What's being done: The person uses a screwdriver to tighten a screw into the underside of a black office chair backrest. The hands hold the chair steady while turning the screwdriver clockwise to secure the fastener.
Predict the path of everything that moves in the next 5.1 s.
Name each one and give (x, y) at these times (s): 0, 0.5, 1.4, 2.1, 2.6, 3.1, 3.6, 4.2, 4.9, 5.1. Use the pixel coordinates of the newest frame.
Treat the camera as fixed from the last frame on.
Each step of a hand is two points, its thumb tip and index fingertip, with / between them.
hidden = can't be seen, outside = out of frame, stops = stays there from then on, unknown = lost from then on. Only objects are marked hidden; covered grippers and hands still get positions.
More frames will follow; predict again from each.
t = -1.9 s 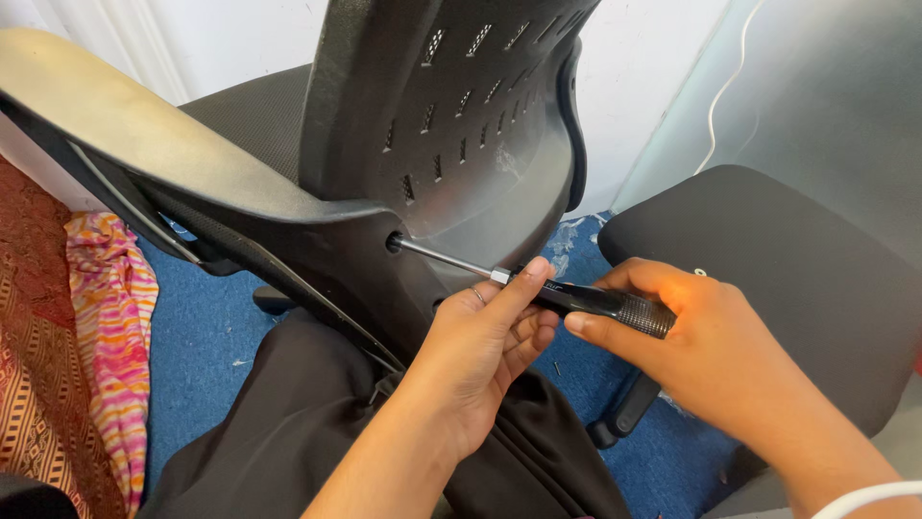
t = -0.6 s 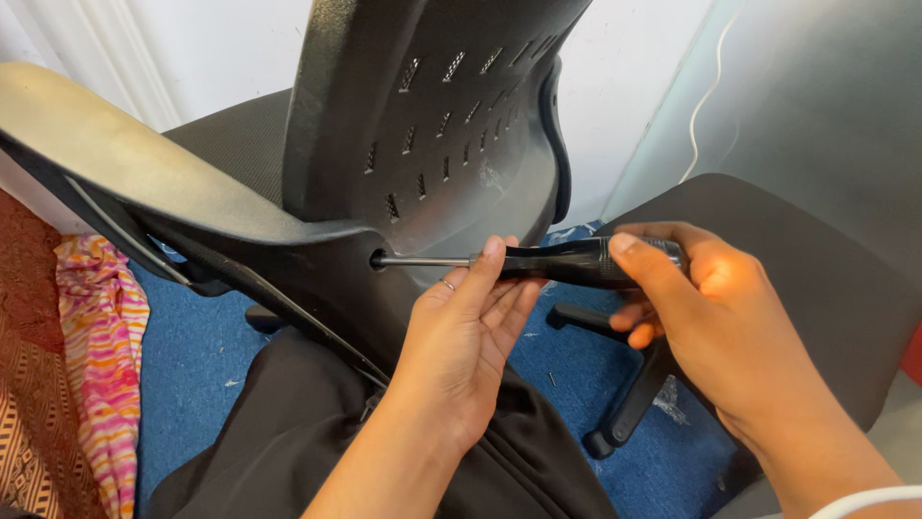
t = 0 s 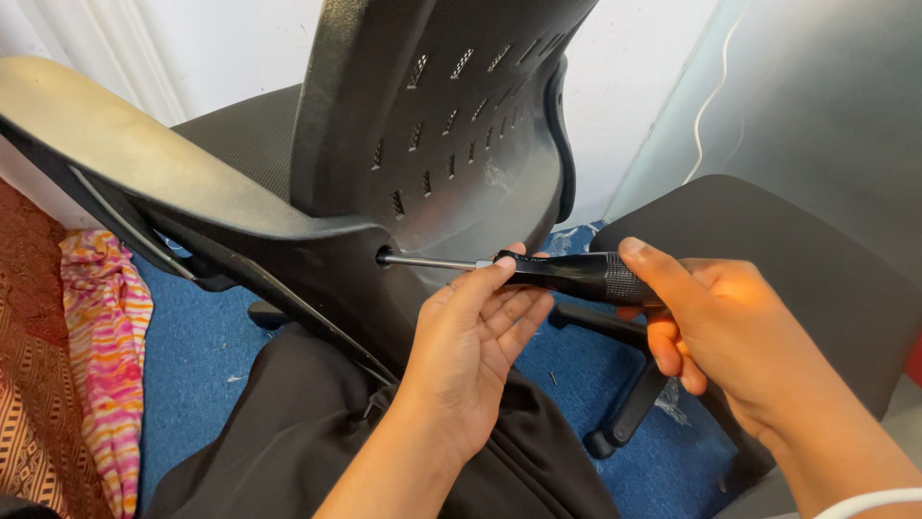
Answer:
left hand: (497, 260)/(521, 257) (503, 243)/(528, 269) (477, 250)/(514, 250) (477, 250)/(509, 249) (479, 254)/(506, 247) (480, 254)/(507, 255) (477, 248)/(503, 259) (483, 249)/(502, 271) (485, 263)/(518, 255) (485, 250)/(514, 254)
right hand: (639, 256)/(636, 317) (612, 269)/(609, 247) (630, 269)/(640, 252) (622, 299)/(625, 245) (624, 247)/(619, 225) (625, 245)/(627, 269) (624, 306)/(631, 236) (614, 279)/(627, 230) (611, 258)/(606, 249) (629, 290)/(642, 225)

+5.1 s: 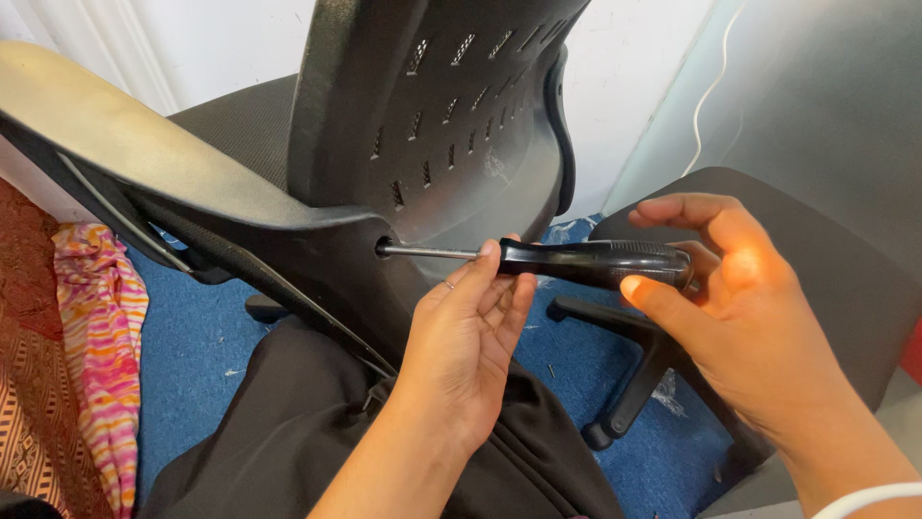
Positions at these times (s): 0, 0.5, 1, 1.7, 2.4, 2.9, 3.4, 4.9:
left hand: (488, 243)/(517, 247) (509, 246)/(526, 249) (506, 242)/(522, 270) (508, 244)/(526, 267) (504, 240)/(520, 264) (483, 235)/(519, 247) (482, 242)/(513, 259) (478, 246)/(507, 257)
right hand: (634, 284)/(647, 218) (646, 220)/(623, 233) (643, 268)/(644, 293) (624, 254)/(637, 236) (619, 287)/(631, 234) (629, 254)/(645, 204) (659, 244)/(655, 257) (630, 291)/(636, 243)

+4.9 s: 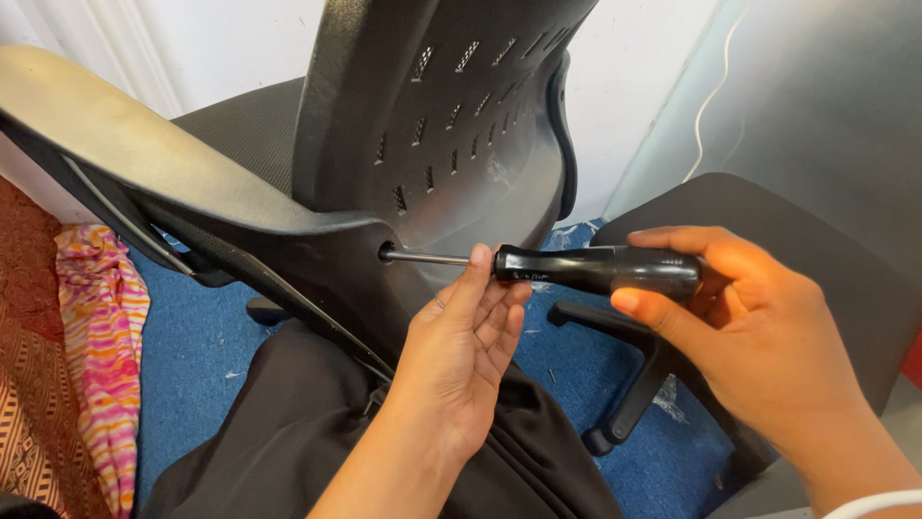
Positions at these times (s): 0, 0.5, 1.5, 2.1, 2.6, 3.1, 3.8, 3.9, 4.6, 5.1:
black-handled screwdriver: (542, 265) (539, 276) (542, 268) (543, 271) (545, 261) (547, 257) (543, 277) (542, 273) (546, 251) (545, 245)
left hand: (478, 250)/(506, 262) (476, 249)/(502, 258) (468, 250)/(502, 254) (465, 250)/(492, 259) (463, 245)/(487, 259) (461, 243)/(475, 255) (462, 248)/(478, 258) (460, 246)/(476, 256) (466, 242)/(481, 240) (471, 243)/(486, 245)
right hand: (629, 297)/(636, 250) (628, 277)/(634, 237) (624, 304)/(659, 228) (638, 264)/(643, 219) (663, 245)/(662, 280) (670, 289)/(679, 217) (650, 259)/(651, 254) (617, 316)/(624, 258) (627, 223)/(635, 199) (631, 235)/(640, 213)

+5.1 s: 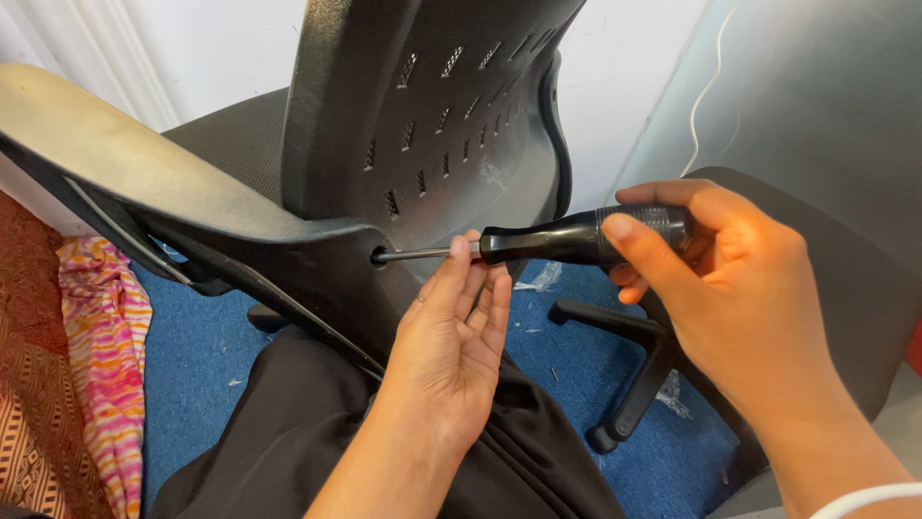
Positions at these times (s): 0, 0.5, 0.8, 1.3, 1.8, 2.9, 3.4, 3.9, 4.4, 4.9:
black-handled screwdriver: (533, 242) (534, 248) (535, 244) (535, 244) (535, 250) (536, 249) (534, 243) (535, 251) (533, 253) (536, 264)
right hand: (617, 230)/(626, 208) (634, 287)/(639, 209) (648, 241)/(652, 202) (639, 269)/(659, 188) (650, 214)/(655, 269) (628, 293)/(645, 195) (642, 214)/(642, 238) (611, 253)/(614, 210) (613, 262)/(623, 194) (640, 222)/(635, 270)

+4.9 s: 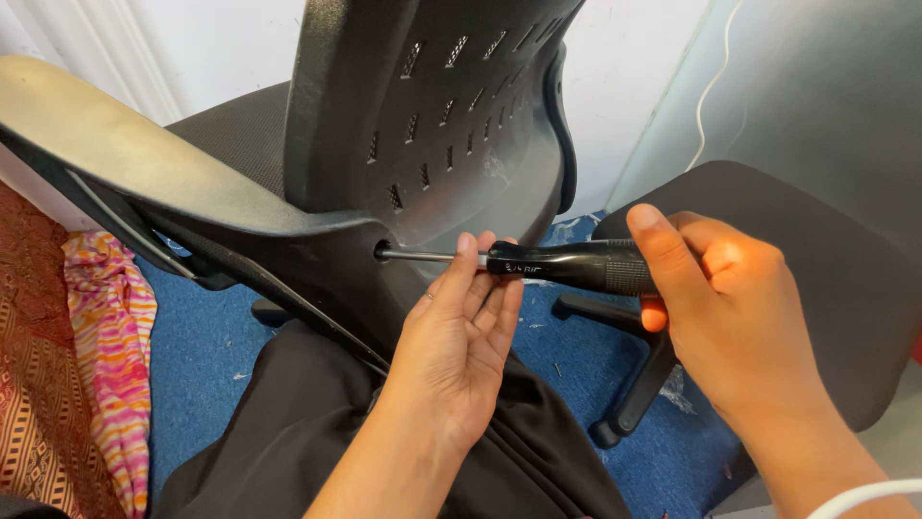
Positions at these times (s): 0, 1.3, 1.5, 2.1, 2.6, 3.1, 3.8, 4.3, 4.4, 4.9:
black-handled screwdriver: (539, 261) (542, 260) (542, 262) (540, 253) (538, 255) (541, 250) (543, 249) (543, 251) (544, 248) (540, 241)
left hand: (466, 237)/(490, 244) (476, 241)/(505, 251) (477, 241)/(505, 249) (471, 239)/(505, 241) (466, 233)/(497, 239) (469, 239)/(504, 244) (476, 233)/(505, 238) (480, 238)/(499, 241) (478, 236)/(497, 240) (477, 238)/(503, 231)
right hand: (645, 219)/(639, 267) (613, 270)/(637, 263) (628, 251)/(653, 300) (636, 234)/(665, 293) (619, 309)/(614, 228) (638, 211)/(651, 271) (637, 242)/(648, 228) (638, 266)/(643, 198) (648, 290)/(647, 213) (648, 210)/(644, 223)

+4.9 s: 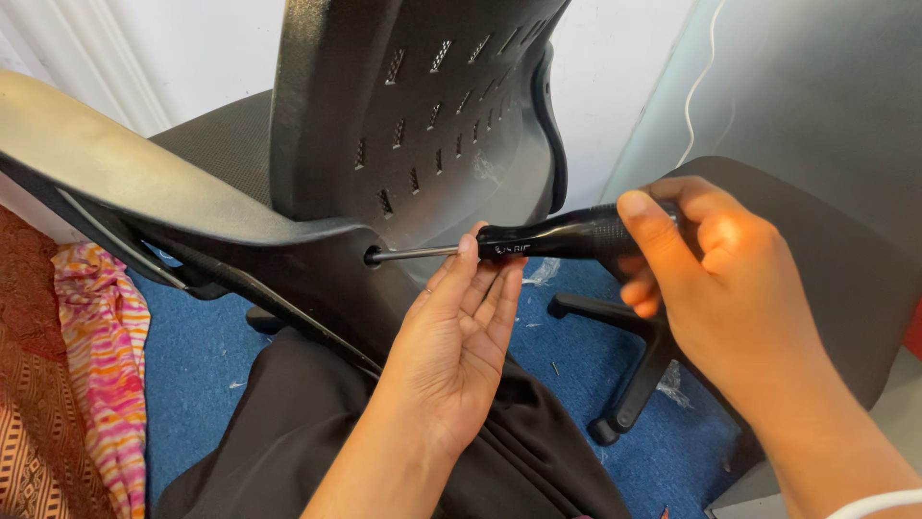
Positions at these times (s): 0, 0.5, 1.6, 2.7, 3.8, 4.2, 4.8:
black-handled screwdriver: (529, 239) (529, 254) (525, 283) (521, 297) (523, 258) (533, 255) (527, 240)
left hand: (465, 238)/(492, 230) (468, 241)/(483, 251) (465, 243)/(500, 256) (472, 266)/(506, 268) (456, 238)/(494, 246) (473, 236)/(503, 244) (458, 226)/(488, 237)
right hand: (634, 204)/(631, 218) (597, 304)/(611, 216) (569, 292)/(585, 261) (571, 314)/(580, 312) (629, 277)/(627, 221) (634, 192)/(619, 244) (612, 240)/(622, 213)

